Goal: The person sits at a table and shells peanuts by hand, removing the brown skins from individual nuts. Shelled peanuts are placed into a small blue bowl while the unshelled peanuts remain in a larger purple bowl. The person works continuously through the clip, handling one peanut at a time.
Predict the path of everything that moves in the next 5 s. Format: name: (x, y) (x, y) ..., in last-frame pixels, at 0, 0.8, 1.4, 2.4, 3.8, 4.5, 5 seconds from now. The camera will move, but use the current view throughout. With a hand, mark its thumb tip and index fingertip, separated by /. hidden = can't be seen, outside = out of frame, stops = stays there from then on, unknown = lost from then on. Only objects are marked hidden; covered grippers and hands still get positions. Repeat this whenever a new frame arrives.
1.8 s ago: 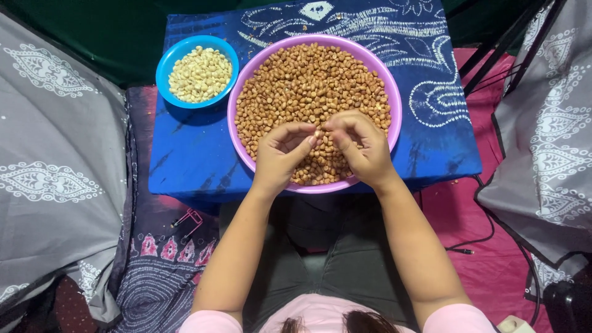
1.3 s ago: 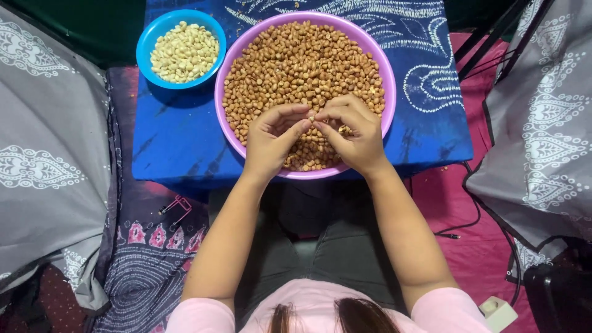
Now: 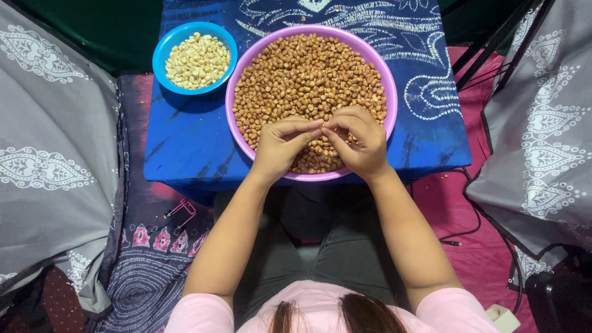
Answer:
left hand: (320, 135)/(320, 122) (324, 136)/(323, 122) (312, 123)/(313, 114) (319, 132)/(321, 123) (320, 133)/(325, 126) (314, 133)/(319, 129) (316, 135)/(317, 135)
right hand: (325, 123)/(327, 124) (323, 126)/(330, 131) (328, 118)/(336, 128) (324, 127)/(327, 126) (325, 126)/(329, 112) (321, 133)/(324, 131) (320, 132)/(321, 135)

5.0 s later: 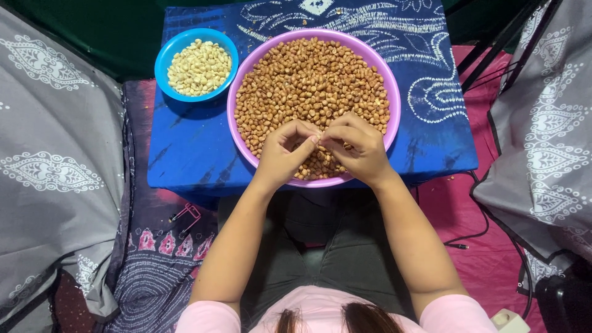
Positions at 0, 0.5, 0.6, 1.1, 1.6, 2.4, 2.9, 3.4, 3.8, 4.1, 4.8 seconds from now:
left hand: (317, 139)/(318, 139) (317, 141)/(317, 138) (316, 141)/(315, 139) (312, 128)/(319, 121) (316, 133)/(325, 124) (315, 132)/(321, 123) (318, 134)/(322, 127) (319, 135)/(322, 130) (320, 136)/(323, 129) (316, 135)/(321, 128) (313, 131)/(315, 123)
right hand: (321, 136)/(322, 140) (320, 139)/(324, 142) (320, 140)/(326, 142) (327, 131)/(325, 138) (321, 136)/(323, 131) (319, 140)/(334, 144) (322, 134)/(324, 135) (322, 135)/(324, 135) (319, 138)/(324, 139) (321, 138)/(330, 140) (326, 133)/(332, 137)

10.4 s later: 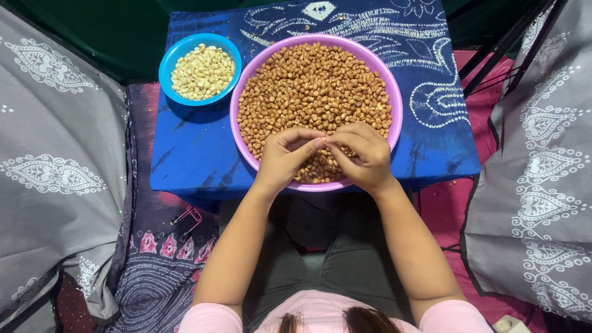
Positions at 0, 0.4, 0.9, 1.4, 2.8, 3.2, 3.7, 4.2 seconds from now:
left hand: (323, 142)/(324, 134) (318, 139)/(320, 128) (324, 143)/(324, 133) (320, 141)/(323, 132) (231, 119)/(219, 126) (296, 143)/(291, 140) (299, 166)/(301, 157) (309, 128)/(311, 122)
right hand: (329, 139)/(328, 140) (337, 131)/(338, 142) (330, 138)/(328, 138) (347, 126)/(340, 144) (274, 113)/(281, 107) (342, 137)/(350, 136) (339, 171)/(334, 147) (327, 122)/(322, 117)

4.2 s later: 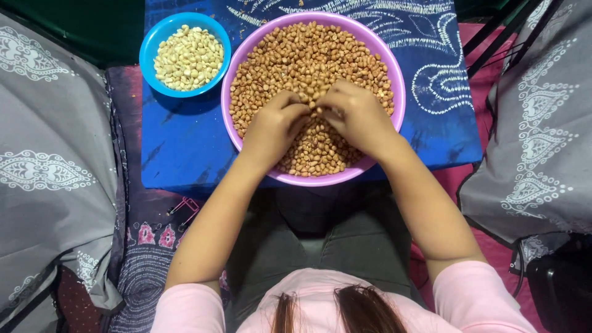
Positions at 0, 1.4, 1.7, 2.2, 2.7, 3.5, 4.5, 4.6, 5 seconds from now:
left hand: (306, 122)/(308, 115) (301, 170)/(303, 150) (296, 153)/(298, 143) (297, 157)/(300, 154) (306, 155)/(308, 150) (311, 163)/(312, 157) (316, 135)/(317, 125) (314, 135)/(315, 125) (312, 131)/(314, 121)
right hand: (326, 114)/(319, 109) (322, 167)/(318, 154) (331, 144)/(328, 138) (344, 143)/(338, 139) (336, 150)/(330, 145) (331, 163)/(329, 157) (323, 126)/(318, 125) stops

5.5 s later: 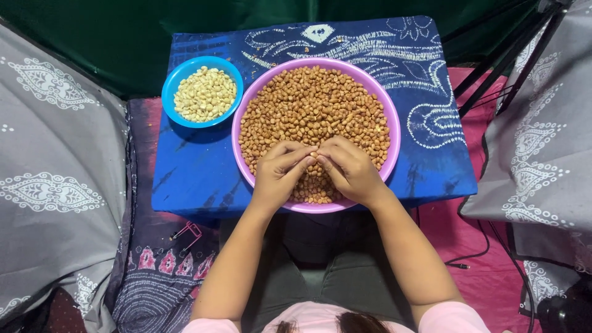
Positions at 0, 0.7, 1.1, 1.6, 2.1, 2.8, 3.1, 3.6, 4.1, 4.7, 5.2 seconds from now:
peanut: hidden hidden hidden hidden hidden hidden hidden (311, 156) (325, 155) (322, 156) (320, 159)
left hand: (312, 159)/(315, 149) (309, 159)/(314, 160) (293, 142)/(288, 125) (305, 154)/(308, 147) (307, 159)/(309, 151) (310, 161)/(309, 159) (307, 161)/(311, 153) (308, 159)/(310, 139) (324, 157)/(327, 157) (315, 164)/(316, 160) (317, 163)/(318, 156)
right hand: (321, 154)/(316, 158) (316, 161)/(315, 157) (329, 142)/(322, 128) (320, 151)/(318, 148) (312, 155)/(313, 151) (318, 160)/(317, 158) (320, 160)/(316, 153) (317, 156)/(314, 154) (330, 154)/(322, 155) (323, 159)/(323, 157) (324, 160)/(323, 156)

